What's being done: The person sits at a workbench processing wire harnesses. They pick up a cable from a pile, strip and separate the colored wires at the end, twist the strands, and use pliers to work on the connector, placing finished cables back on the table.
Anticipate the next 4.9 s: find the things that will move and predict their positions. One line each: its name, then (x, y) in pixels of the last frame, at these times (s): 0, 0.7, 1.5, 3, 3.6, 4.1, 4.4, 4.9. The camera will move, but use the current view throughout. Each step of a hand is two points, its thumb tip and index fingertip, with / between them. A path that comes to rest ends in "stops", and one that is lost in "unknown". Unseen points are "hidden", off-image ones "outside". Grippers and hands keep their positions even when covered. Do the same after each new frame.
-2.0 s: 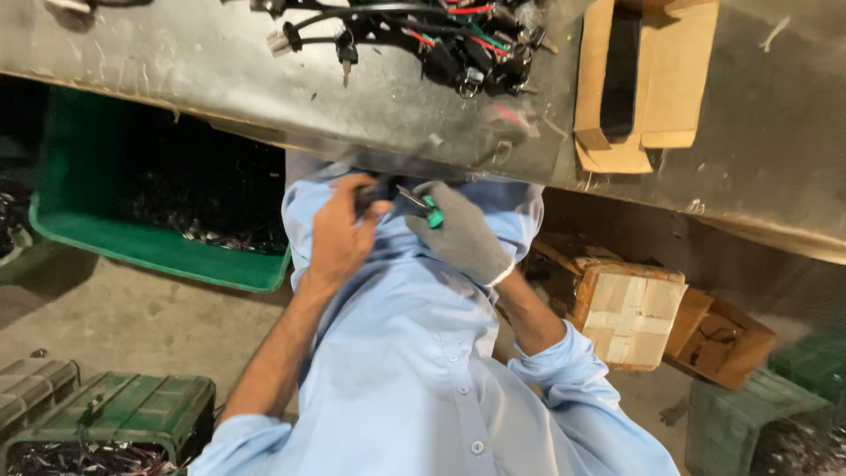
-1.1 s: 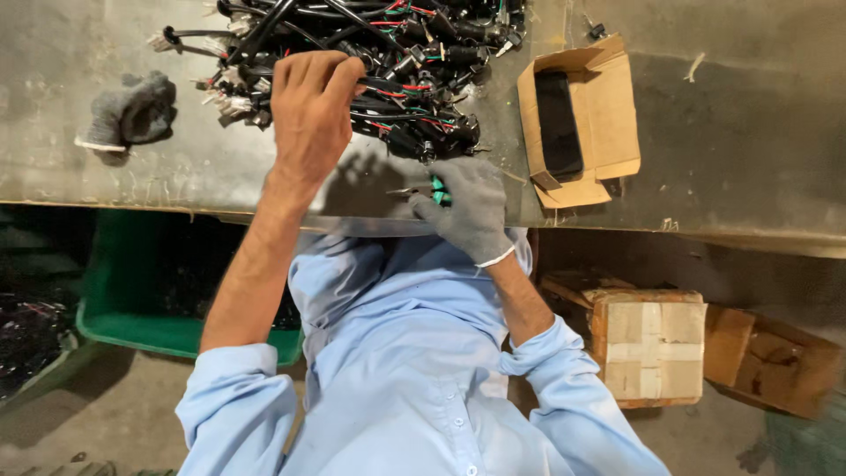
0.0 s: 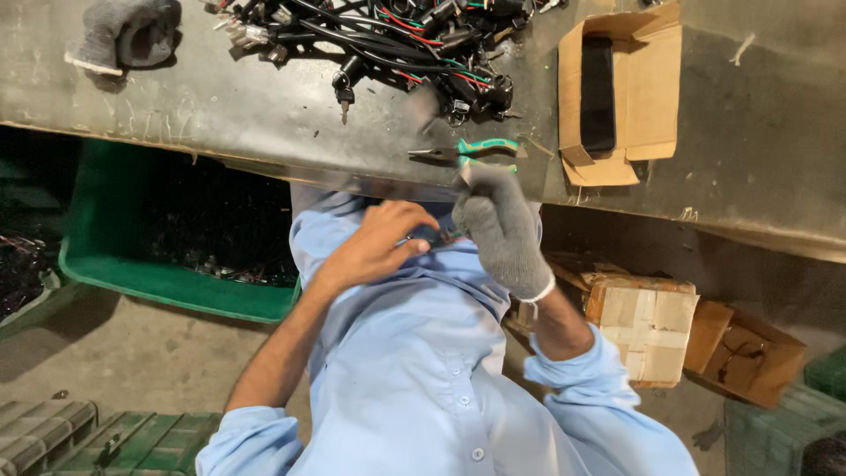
green-handled pliers: (465, 155) (465, 155) (465, 155) (464, 216) (435, 238) (432, 246) (429, 243) (422, 233)
black key-switch wire harness: (456, 212) (408, 222) (492, 214) (448, 189) (450, 209) (436, 192) stops
left hand: (425, 245)/(433, 209) (385, 205)/(368, 203) (410, 237)/(410, 229) (416, 235)/(397, 194) (407, 241)/(406, 231) (413, 236)/(396, 213) (408, 232)/(394, 206) (409, 230)/(392, 201)
right hand: (476, 201)/(462, 189) (427, 237)/(420, 220) (430, 239)/(427, 219) (444, 213)/(473, 194) (426, 245)/(423, 235) (420, 259)/(436, 250) (415, 252)/(432, 248) (412, 241)/(422, 231)

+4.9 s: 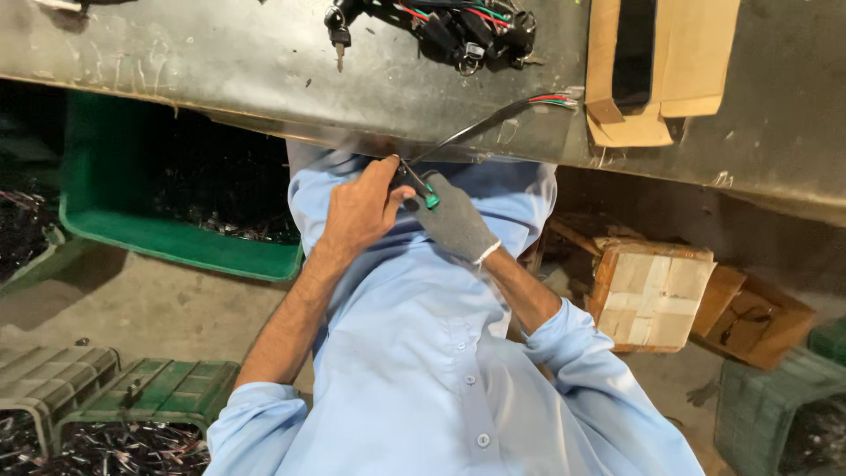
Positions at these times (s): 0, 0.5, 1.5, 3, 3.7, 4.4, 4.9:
green-handled pliers: (427, 193) (438, 198) (473, 105) stops
black key-switch wire harness: hidden hidden outside (448, 167) (418, 179) (491, 182) (486, 172)
left hand: (412, 190)/(394, 158) (424, 194)/(405, 162) (441, 17)/outside (406, 199)/(407, 160) (364, 145)/(342, 150) (423, 204)/(415, 186) (433, 203)/(434, 180)
right hand: (416, 202)/(427, 191) (422, 209)/(431, 190) (451, 119)/(480, 77) (467, 181)/(456, 170) (441, 198)/(435, 184) (436, 198)/(433, 178) (436, 196)/(447, 181)

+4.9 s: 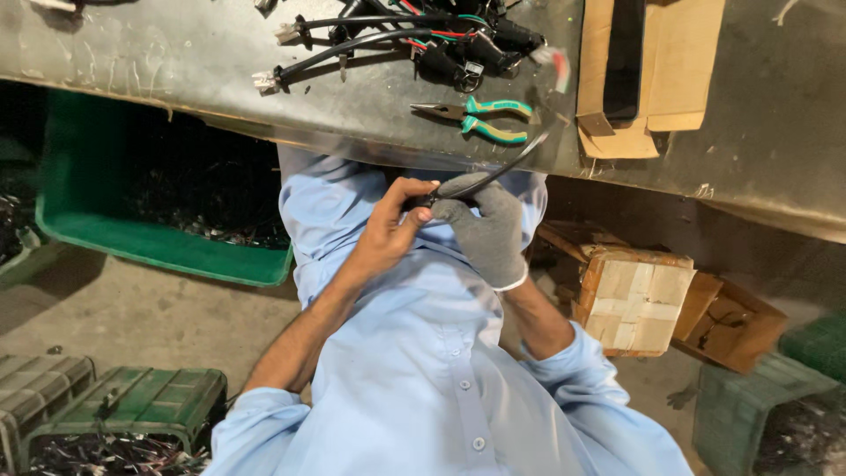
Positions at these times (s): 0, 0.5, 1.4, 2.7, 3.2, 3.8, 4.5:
green-handled pliers: (471, 116) (471, 116) (473, 193) (436, 220) (435, 223) (427, 221) (427, 215)
black key-switch wire harness: (482, 181) (480, 173) (462, 175) (450, 159) (450, 164) (450, 162) (443, 171)
left hand: (429, 211)/(431, 189) (421, 214)/(432, 194) (416, 219)/(410, 191) (416, 207)/(399, 182) (416, 212)/(400, 185) (412, 213)/(398, 183) (403, 211)/(397, 191)
right hand: (435, 205)/(445, 190) (430, 203)/(435, 198) (445, 182)/(436, 187) (422, 232)/(438, 219) (421, 236)/(435, 226) (412, 230)/(428, 227) (412, 222)/(420, 200)

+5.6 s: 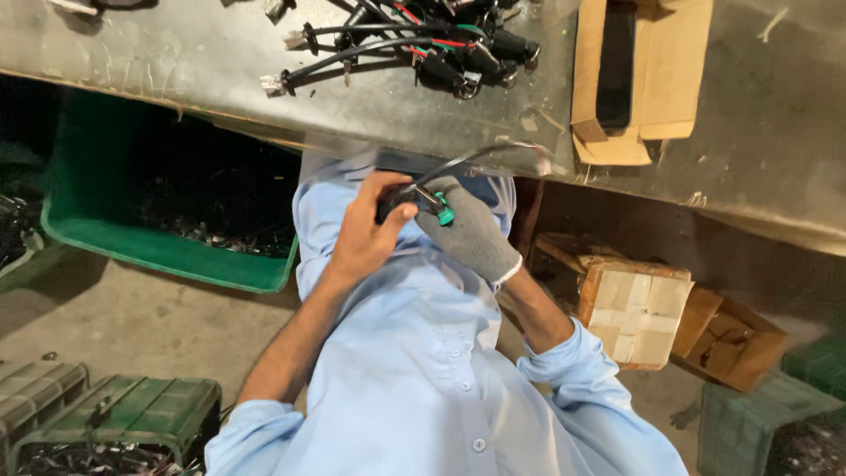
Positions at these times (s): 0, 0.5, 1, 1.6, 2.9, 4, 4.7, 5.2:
green-handled pliers: (440, 209) (470, 121) (492, 120) (482, 123) (482, 123) (482, 123) (458, 204) (433, 209)
black key-switch wire harness: hidden hidden (427, 30) (424, 187) (497, 176) (468, 169) (448, 158) (460, 165)
left hand: (410, 210)/(399, 188) (286, 178)/(251, 156) (411, 31)/(419, 24) (389, 166)/(358, 163) (406, 187)/(418, 191) (424, 207)/(425, 191) (412, 212)/(396, 182) (406, 208)/(405, 198)
right hand: (415, 214)/(424, 189) (447, 128)/(473, 99) (479, 109)/(531, 69) (437, 200)/(439, 196) (440, 199)/(437, 185) (431, 200)/(437, 191) (430, 204)/(436, 197) (423, 214)/(423, 199)

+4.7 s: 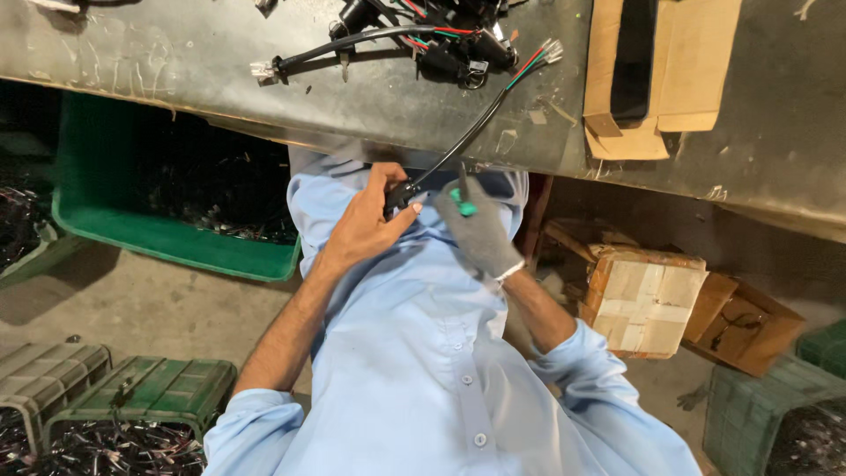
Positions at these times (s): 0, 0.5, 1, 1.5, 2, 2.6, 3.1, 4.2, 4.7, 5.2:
green-handled pliers: (464, 198) (438, 203) (438, 212) (436, 207) (435, 204) (429, 212) (469, 114) (484, 115) stops
black key-switch wire harness: (368, 36) (368, 36) (368, 36) (368, 36) (368, 36) (368, 36) (368, 36) (421, 183) (406, 171) (501, 193)
left hand: (416, 208)/(399, 176) (410, 204)/(409, 193) (419, 204)/(400, 179) (416, 198)/(402, 170) (407, 195)/(407, 186) (419, 210)/(401, 190) (279, 170)/(237, 150) (385, 161)/(363, 154) (277, 116)/(259, 117) (419, 188)/(416, 179)
right hand: (435, 200)/(442, 192) (428, 208)/(428, 193) (432, 232)/(445, 219) (423, 221)/(436, 199) (426, 211)/(432, 194) (414, 232)/(435, 215) (447, 126)/(478, 90) (437, 198)/(436, 192) (442, 195)/(437, 183) (443, 191)/(439, 175)

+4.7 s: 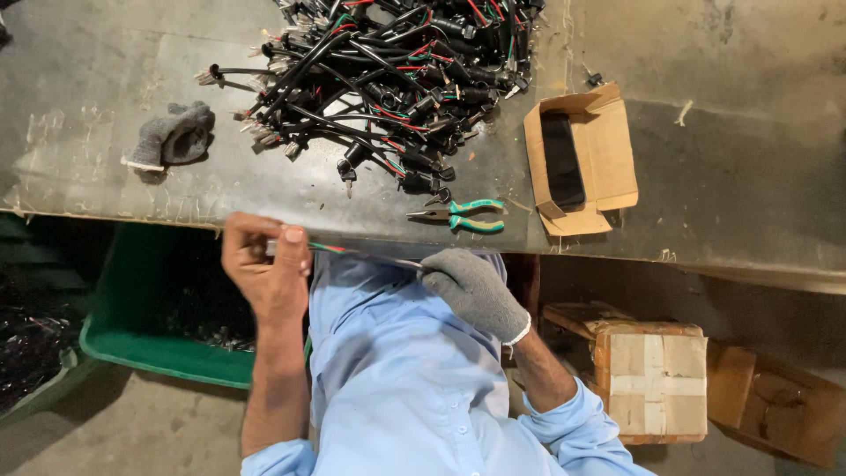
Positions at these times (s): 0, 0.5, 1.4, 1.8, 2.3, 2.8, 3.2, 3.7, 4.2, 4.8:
green-handled pliers: (456, 216) (456, 216) (456, 216) (456, 216) (454, 274) (425, 288) (431, 290) (429, 300) (425, 295) (430, 291)
black key-switch wire harness: (397, 262) (479, 274) (466, 243) (460, 250) (432, 230) (440, 239) (439, 243) (424, 238) (430, 236) (433, 233)
left hand: (298, 229)/(285, 231) (412, 280)/(409, 274) (433, 282)/(432, 268) (428, 295)/(425, 265) (407, 284)/(393, 258) (406, 291)/(399, 278) (402, 290)/(405, 286) (410, 289)/(393, 272) (403, 287)/(392, 265) (397, 277)/(403, 273)
right hand: (429, 281)/(425, 272) (430, 277)/(426, 265) (432, 283)/(435, 273) (429, 280)/(427, 278) (436, 272)/(453, 259) (415, 295)/(417, 280) (418, 298)/(423, 284) (416, 318)/(422, 309) (413, 306)/(423, 286) (414, 300)/(424, 283)

